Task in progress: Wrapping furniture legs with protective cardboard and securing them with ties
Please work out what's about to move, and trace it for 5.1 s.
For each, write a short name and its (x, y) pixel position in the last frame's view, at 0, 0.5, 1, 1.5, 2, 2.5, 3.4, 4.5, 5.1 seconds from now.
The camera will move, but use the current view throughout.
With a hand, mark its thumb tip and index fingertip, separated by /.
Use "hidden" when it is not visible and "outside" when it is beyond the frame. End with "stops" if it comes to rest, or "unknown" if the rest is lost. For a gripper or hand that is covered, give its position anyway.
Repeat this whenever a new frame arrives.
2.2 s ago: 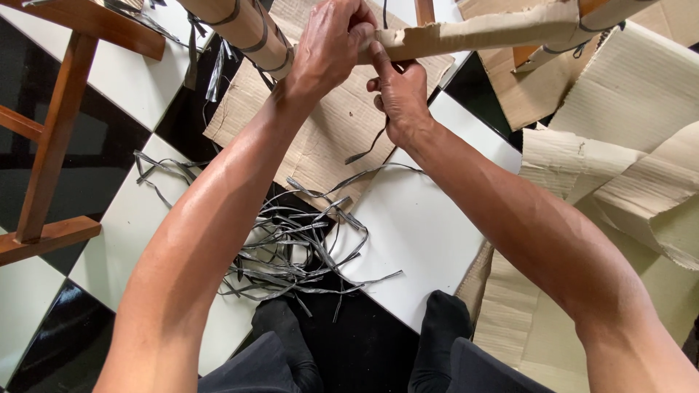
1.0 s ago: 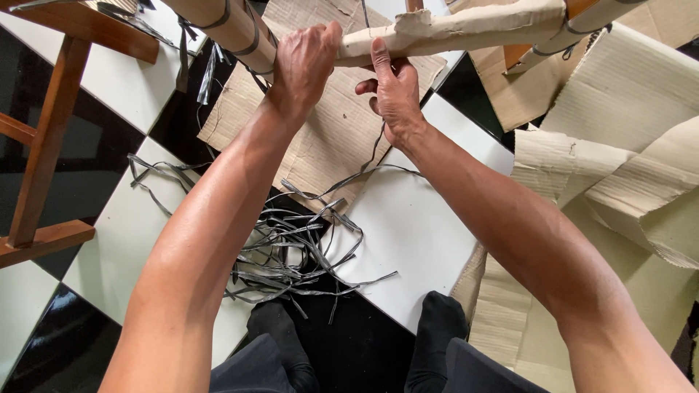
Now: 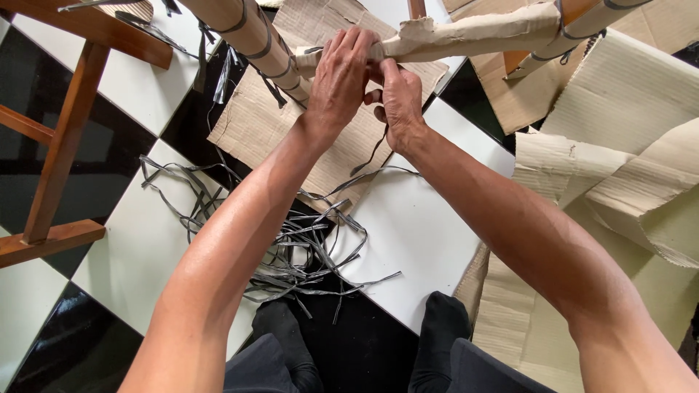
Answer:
black plastic tie strip: (386, 127) (381, 117) (375, 39) (375, 34) (374, 50) (376, 35) (375, 35) (381, 57) (385, 55)
left hand: (367, 65)/(372, 39) (379, 23)/(364, 10) (381, 20)/(383, 20) (377, 14)/(376, 10) (356, 33)/(354, 29) (362, 29)/(352, 27) (381, 62)/(373, 55) (376, 56)/(368, 59) (379, 47)/(386, 50)
right hand: (379, 61)/(366, 74) (375, 48)/(362, 68) (372, 63)/(369, 79) (386, 53)/(375, 55) (385, 53)/(370, 40) (373, 34)/(370, 32) (371, 37)/(368, 45) (391, 38)/(388, 37) (385, 39)/(391, 35)

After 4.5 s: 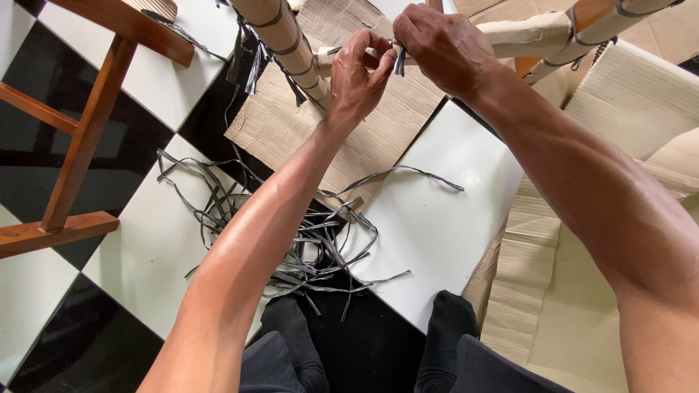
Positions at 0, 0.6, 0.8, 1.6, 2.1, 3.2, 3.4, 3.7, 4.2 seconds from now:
left hand: (393, 51)/(386, 54) (397, 42)/(403, 45) (395, 49)/(403, 39) (379, 72)/(374, 78) (386, 91)/(381, 91) (392, 46)/(387, 59) (379, 22)/(377, 31) (376, 19)/(383, 18) (405, 51)/(399, 38)
right hand: (407, 34)/(405, 33) (401, 35)/(409, 30) (406, 36)/(410, 30) (403, 9)/(413, 11) unknown

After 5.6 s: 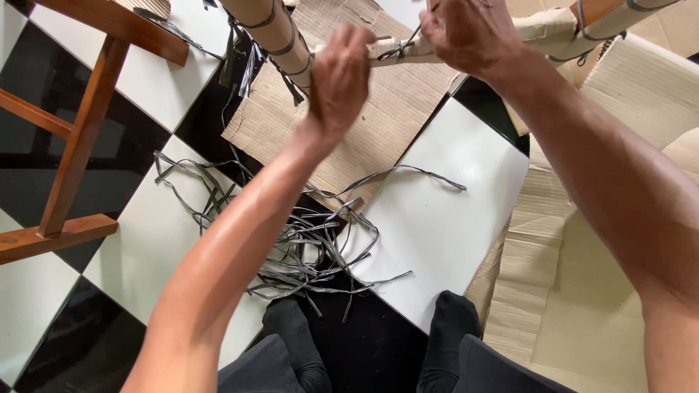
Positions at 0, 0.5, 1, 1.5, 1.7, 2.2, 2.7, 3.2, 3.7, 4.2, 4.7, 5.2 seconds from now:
black plastic tie strip: (401, 166) (401, 166) (401, 166) (401, 166) (401, 166) (401, 166) (401, 166) (401, 166) (401, 166) (384, 177) (393, 134) (496, 111)
black plastic tie strip: (381, 38) (368, 40) (367, 30) (351, 42) (349, 47) (351, 51) (351, 57) stops
left hand: (360, 40)/(366, 44) (350, 34)/(350, 38) (344, 36)/(350, 27) (340, 37)/(341, 44) (338, 44)/(340, 48) (346, 70)/(346, 63) (331, 88)/(339, 57) (270, 200)/(281, 181) (282, 208)/(287, 198) (269, 201)/(275, 193) (285, 215)/(287, 209) (313, 179)/(317, 168)
right hand: (427, 15)/(423, 10) (380, 25)/(383, 37) (388, 16)/(390, 13) (360, 36)/(363, 34) (359, 42)/(360, 44) (360, 47)/(367, 50) outside (487, 98)/(489, 107) (425, 165)/(425, 153) (401, 172)/(396, 167) (427, 144)/(428, 145) (490, 100)/(488, 113)

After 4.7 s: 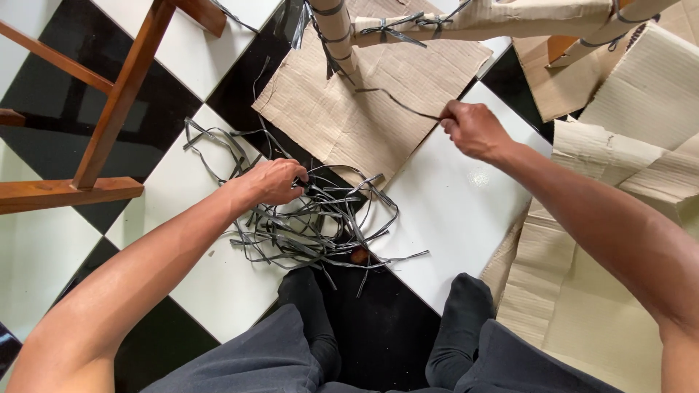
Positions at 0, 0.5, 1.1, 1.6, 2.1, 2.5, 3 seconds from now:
black plastic tie strip: (413, 110) (513, 93) (510, 84) (493, 79) (486, 93) (493, 91) (503, 38)
left hand: (301, 189)/(302, 185) (333, 149)/(337, 140) (492, 29)/(505, 5) (490, 14)/outside (497, 11)/(478, 8) outside/(494, 0) outside/(498, 3)
right hand: (444, 124)/(445, 125) (506, 85)/(504, 98) (497, 56)/(489, 66) (507, 16)/(489, 41) (508, 13)/(480, 35) (504, 16)/(482, 39) (490, 36)/(486, 56)

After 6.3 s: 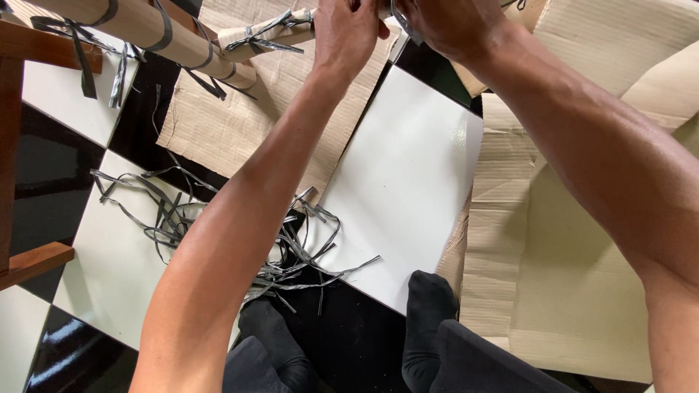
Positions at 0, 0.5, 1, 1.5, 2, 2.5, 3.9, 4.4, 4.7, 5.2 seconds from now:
black plastic tie strip: (398, 16) (394, 9) (398, 5) (397, 12) (394, 9) outside outside (402, 1) outside outside
left hand: outside/(389, 15) (385, 21)/(382, 28) (386, 55)/(382, 63) (391, 61)/(387, 72) (395, 27)/(393, 44) outside outside outside outside outside

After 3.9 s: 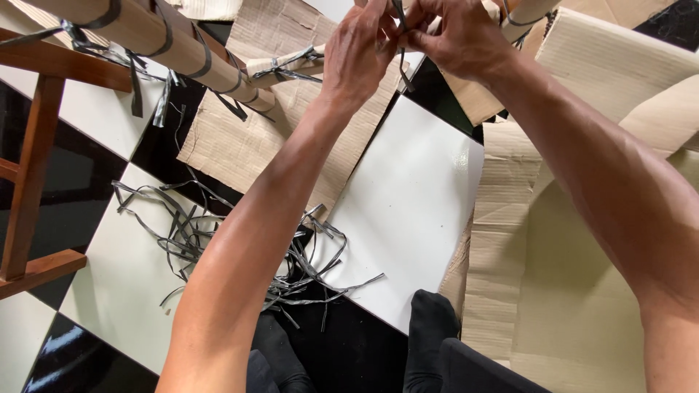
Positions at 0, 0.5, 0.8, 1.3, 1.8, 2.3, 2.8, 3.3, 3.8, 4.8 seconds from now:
black plastic tie strip: hidden hidden hidden hidden hidden hidden (264, 214) (247, 139) (236, 109) (351, 164)
black plastic tie strip: hidden hidden hidden hidden hidden hidden hidden hidden (294, 142) (477, 107)
left hand: (401, 34)/(394, 3) (404, 36)/(394, 11) (396, 25)/(410, 24) (392, 24)/(389, 27) (358, 36)/outside (225, 202)/(223, 210) (254, 219)/(265, 207) (223, 175)/(224, 165) (215, 155)/(217, 154) (371, 118)/(367, 118)
right hand: (400, 40)/(399, 33) (400, 31)/(409, 25) (399, 34)/(409, 29) (403, 33)/(409, 26) (430, 97)/(433, 77) (420, 149)/(419, 160) (358, 185)/(348, 181) (350, 171)/(343, 169) (341, 169)/(341, 170) (481, 122)/(480, 132)

